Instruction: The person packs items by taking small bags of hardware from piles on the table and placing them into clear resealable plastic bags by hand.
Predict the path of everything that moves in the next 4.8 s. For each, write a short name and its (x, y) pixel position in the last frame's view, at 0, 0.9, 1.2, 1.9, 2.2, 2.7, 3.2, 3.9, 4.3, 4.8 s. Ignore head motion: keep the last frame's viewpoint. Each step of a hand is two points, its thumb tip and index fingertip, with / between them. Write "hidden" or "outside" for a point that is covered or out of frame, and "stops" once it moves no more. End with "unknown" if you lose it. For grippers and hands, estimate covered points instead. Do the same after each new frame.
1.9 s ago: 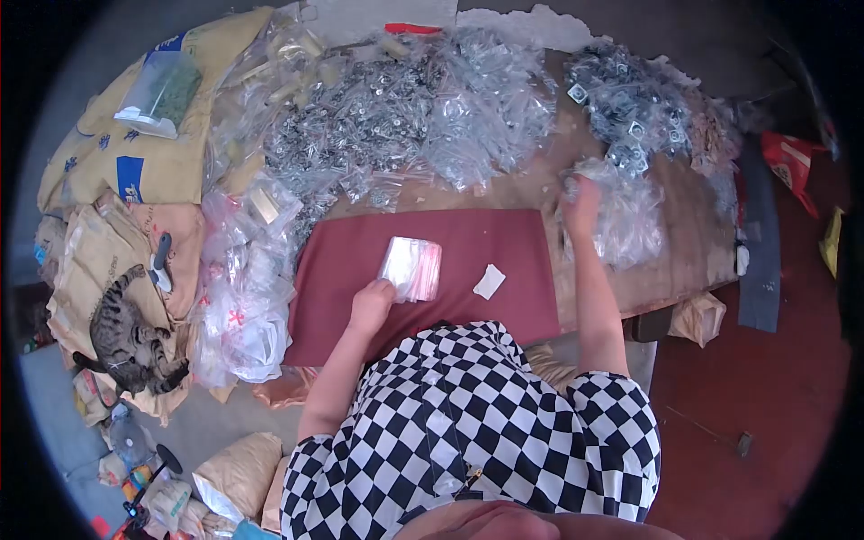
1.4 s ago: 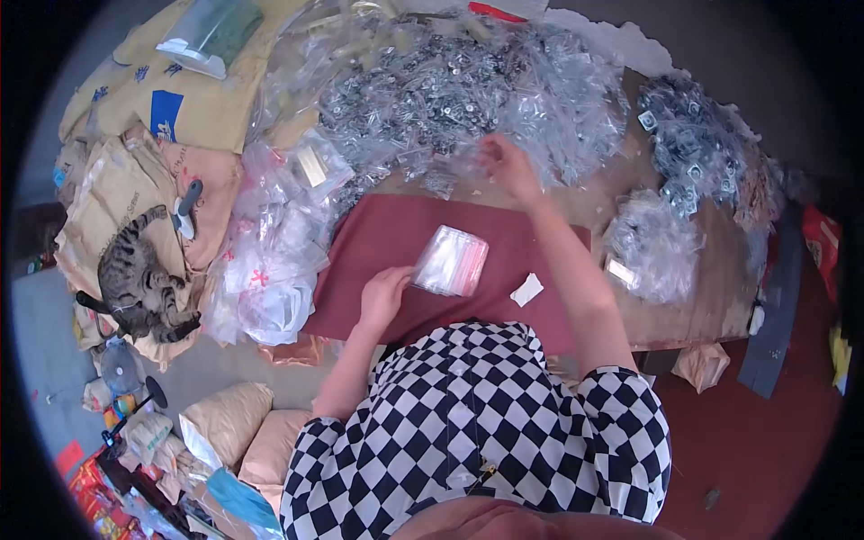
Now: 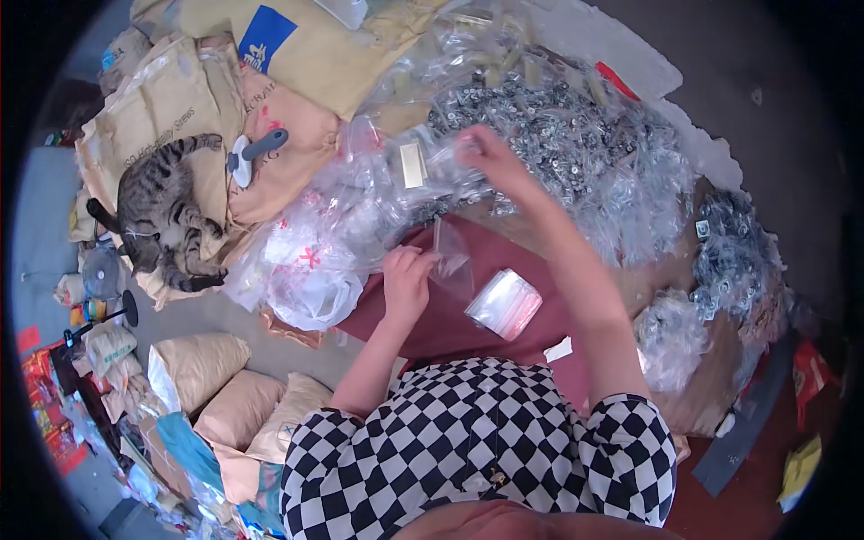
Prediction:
clear resealable bag: (452, 259) (445, 273) (447, 305) (505, 345) (510, 358) (542, 375) (568, 369) (650, 355) hidden hidden
brass hardware packet: (412, 165) (472, 258) (479, 316) (506, 345) (519, 359) (542, 384) (569, 375) (645, 358) hidden hidden
small bags of screws: (456, 153) (503, 265) (484, 314) (508, 342) (520, 355) (542, 380) (569, 371) hidden hidden hidden
left hand: (431, 266)/(432, 257) (462, 285)/(469, 280) (471, 331)/(483, 327) (508, 375)/(521, 375) (495, 379)/(507, 378) (523, 369)/(528, 365) (544, 354)/(557, 351) (478, 341)/(497, 316) (489, 332)/(508, 311) (490, 328)/(501, 316)
right hand: (459, 157)/(456, 137) (509, 265)/(510, 255) (497, 322)/(488, 310) (523, 344)/(523, 328) (528, 392)/(514, 379) (563, 400)/(561, 395) (585, 391)/(586, 386) (655, 365)/(668, 360) (630, 340)/(640, 326) (647, 352)/(658, 334)

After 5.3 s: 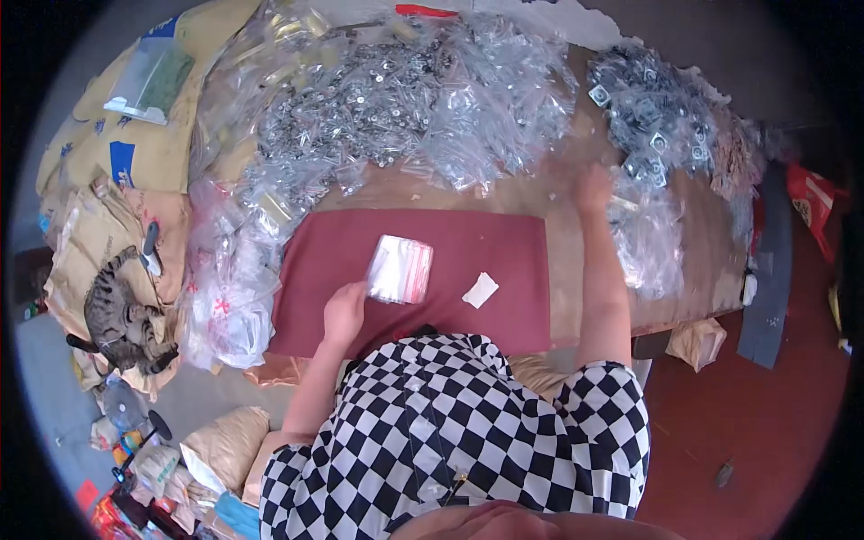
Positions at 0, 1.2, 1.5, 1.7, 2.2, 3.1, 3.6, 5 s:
clear resealable bag: (387, 270) (328, 289) (299, 261) (306, 257) (321, 284) (321, 263) (346, 296) (609, 260)
brass hardware packet: (274, 211) (274, 211) (274, 211) (274, 211) (268, 209) (356, 258) (362, 271) hidden
small bags of screws: (564, 173) (339, 144) (349, 119) (350, 136) (266, 202) (352, 266) (349, 279) hidden
left hand: (362, 292)/(364, 284) (316, 279)/(306, 278) (291, 275)/(289, 269) (310, 285)/(298, 259) (305, 282)/(307, 273) (328, 284)/(330, 276) (353, 317)/(359, 311) (389, 308)/(388, 277)
right hand: (579, 182)/(581, 174) (340, 144)/(339, 138) (347, 117)/(346, 111) (348, 126)/(350, 122) (273, 215)/(258, 197) (363, 259)/(350, 252) (360, 280)/(353, 257) (607, 255)/(608, 245)

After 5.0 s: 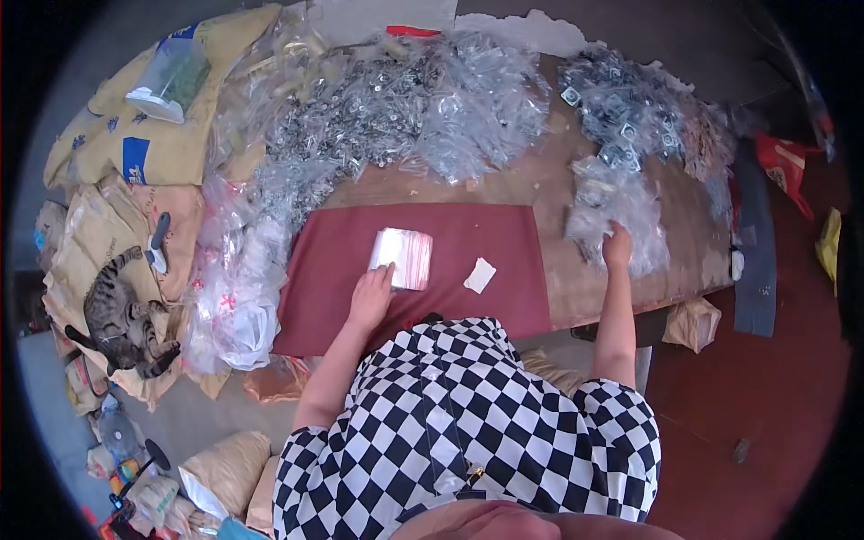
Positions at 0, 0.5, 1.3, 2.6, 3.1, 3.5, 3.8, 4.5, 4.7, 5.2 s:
clear resealable bag: hidden (397, 261) (342, 258) (338, 246) (341, 221) (333, 221) (331, 223) (367, 264) (375, 276) (396, 264)
brass hardware packet: hidden hidden hidden hidden (326, 63) (338, 60) (333, 178) (368, 253) hidden hidden
small bags of screws: hidden (431, 137) (323, 164) (327, 118) (337, 67) (349, 66) (335, 165) (370, 251) hidden hidden
left hand: (393, 296)/(392, 265) (386, 284)/(383, 281) (343, 264)/(338, 263) (330, 268)/(324, 249) (325, 243)/(329, 229) (317, 235)/(318, 225) (324, 223)/(330, 214) (373, 287)/(383, 279) (391, 298)/(403, 293) (393, 295)/(409, 291)
right hand: (592, 231)/(592, 223) (437, 151)/(428, 135) (329, 156)/(329, 150) (342, 110)/(338, 103) (322, 66)/(336, 64) (344, 71)/(353, 62) (351, 165)/(344, 159) (380, 261)/(369, 241) (400, 286)/(379, 276) (418, 293)/(412, 285)

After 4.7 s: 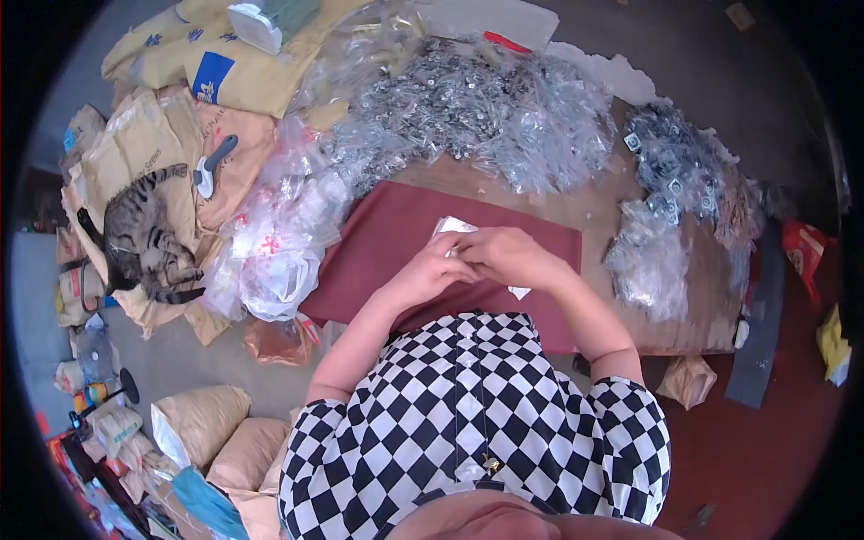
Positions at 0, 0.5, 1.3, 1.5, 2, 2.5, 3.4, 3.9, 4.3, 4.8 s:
clear resealable bag: (454, 252) (475, 247) (586, 230) (624, 253) hidden hidden hidden hidden hidden hidden
clear resealable bag: hidden hidden hidden hidden (453, 247) (439, 229) (407, 228) (416, 202) (433, 201) (428, 203)
brass hardware packet: (485, 52) (485, 52) (485, 52) (485, 52) (485, 52) (485, 52) (485, 52) (485, 52) (498, 53) (506, 62)
small bags of screws: hidden hidden hidden hidden (557, 189) (507, 150) (399, 152) (486, 104) (505, 60) (504, 79)
left hand: (460, 278)/(476, 275) (469, 275)/(487, 273) (478, 229)/(482, 203) (447, 280)/(455, 253) (445, 263)/(443, 261) (425, 218)/(427, 213) (394, 219)/(389, 215) (406, 231)/(399, 199) (416, 197)/(420, 191) (415, 197)/(416, 190)
right hand: (477, 268)/(461, 253) (484, 280)/(480, 271) (605, 236)/(600, 230) (632, 258)/(634, 249) (554, 189)/(559, 183) (513, 147)/(512, 127) (405, 156)/(403, 140) (481, 110)/(484, 95) (496, 54)/(508, 49) (499, 66)/(496, 70)

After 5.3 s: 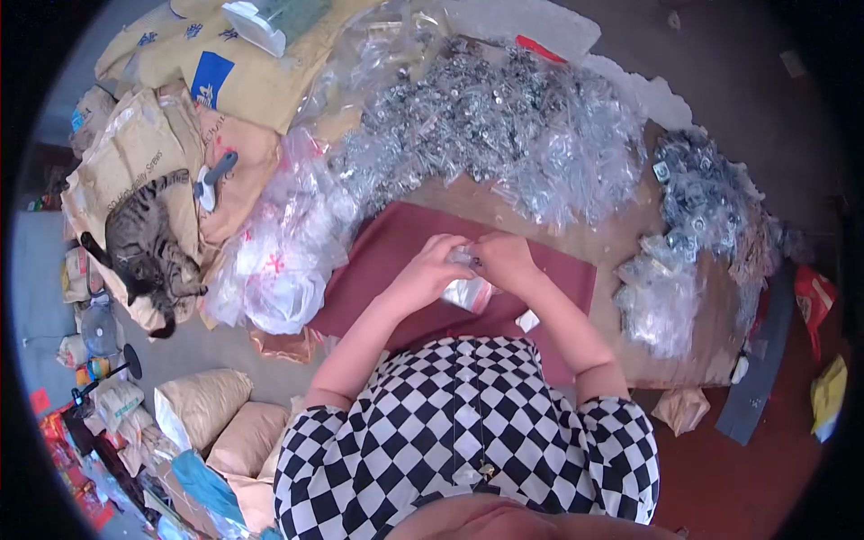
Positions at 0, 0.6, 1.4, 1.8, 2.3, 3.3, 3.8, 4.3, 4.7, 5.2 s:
clear resealable bag: (459, 259) (466, 289) (627, 286) (625, 294) hidden hidden hidden hidden hidden hidden
clear resealable bag: hidden hidden hidden (466, 281) (458, 275) (426, 286) (404, 247) (418, 232) (403, 232) (415, 248)
brass hardware packet: (466, 256) (467, 299) hidden hidden hidden hidden hidden hidden hidden hidden
brass hardware packet: hidden hidden hidden hidden hidden hidden hidden hidden (380, 99) (457, 216)
small bags of screws: (471, 258) (469, 297) hidden hidden hidden hidden hidden hidden hidden hidden
small bags of screws: hidden hidden hidden hidden (535, 188) (463, 148) (414, 138) (373, 56) (405, 101) (512, 209)
left hand: (458, 279)/(470, 276) (457, 309)/(467, 304) (462, 304)/(476, 280) (446, 298)/(442, 296) (439, 281)/(441, 275) (406, 268)/(398, 269) (387, 248)/(386, 239) (401, 252)/(401, 232) (383, 237)/(385, 229) (409, 269)/(414, 265)
right hand: (475, 272)/(474, 254) (489, 294)/(487, 269) (640, 304)/(643, 297) (650, 293)/(657, 283) (537, 195)/(535, 183) (455, 136)/(458, 131) (420, 144)/(420, 128) (353, 51)/(364, 44) (393, 101)/(399, 95) (502, 211)/(508, 206)

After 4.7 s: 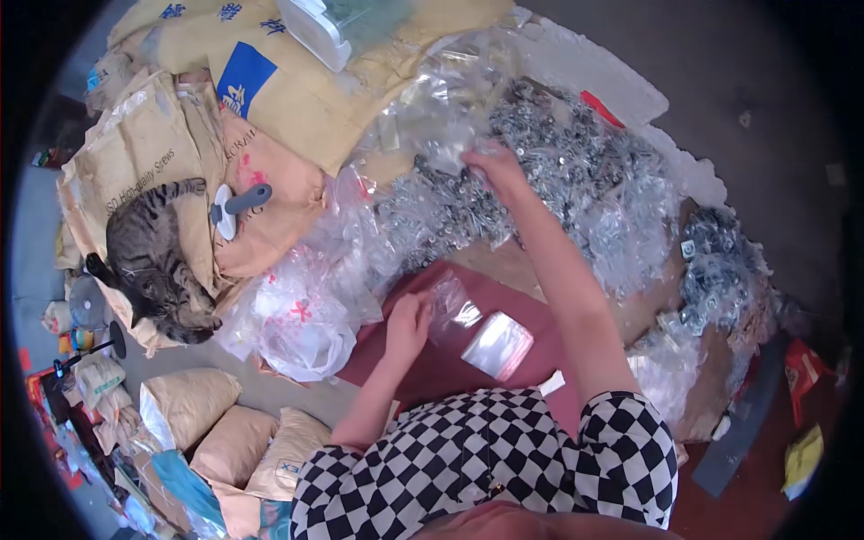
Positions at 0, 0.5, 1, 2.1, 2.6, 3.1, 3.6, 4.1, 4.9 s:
clear resealable bag: (452, 305) (464, 326) (455, 359) (465, 333) (492, 361) (499, 378) (506, 388) (501, 395) (520, 386)
brass hardware packet: (443, 146) (498, 281) (508, 289) (513, 296) (509, 356) (505, 369) hidden hidden hidden
brass hardware packet: hidden (540, 280) (556, 284) (554, 293) stops
small bags of screws: (473, 157) (553, 282) (547, 294) (523, 309) (516, 355) (505, 368) hidden hidden hidden
left hand: (430, 307)/(432, 298) (454, 346)/(461, 342) (453, 374)/(456, 368) (470, 350)/(475, 346) (479, 370)/(490, 366) (492, 391)/(502, 389) (491, 392)/(506, 391) (495, 402)/(508, 401) (513, 406)/(526, 411)
right hand: (461, 156)/(466, 146) (543, 283)/(549, 277) (552, 303)/(549, 286) (520, 291)/(516, 286) (507, 366)/(508, 338) (509, 370)/(510, 358) (524, 385)/(518, 366) (535, 387)/(537, 379) (532, 394)/(531, 379)

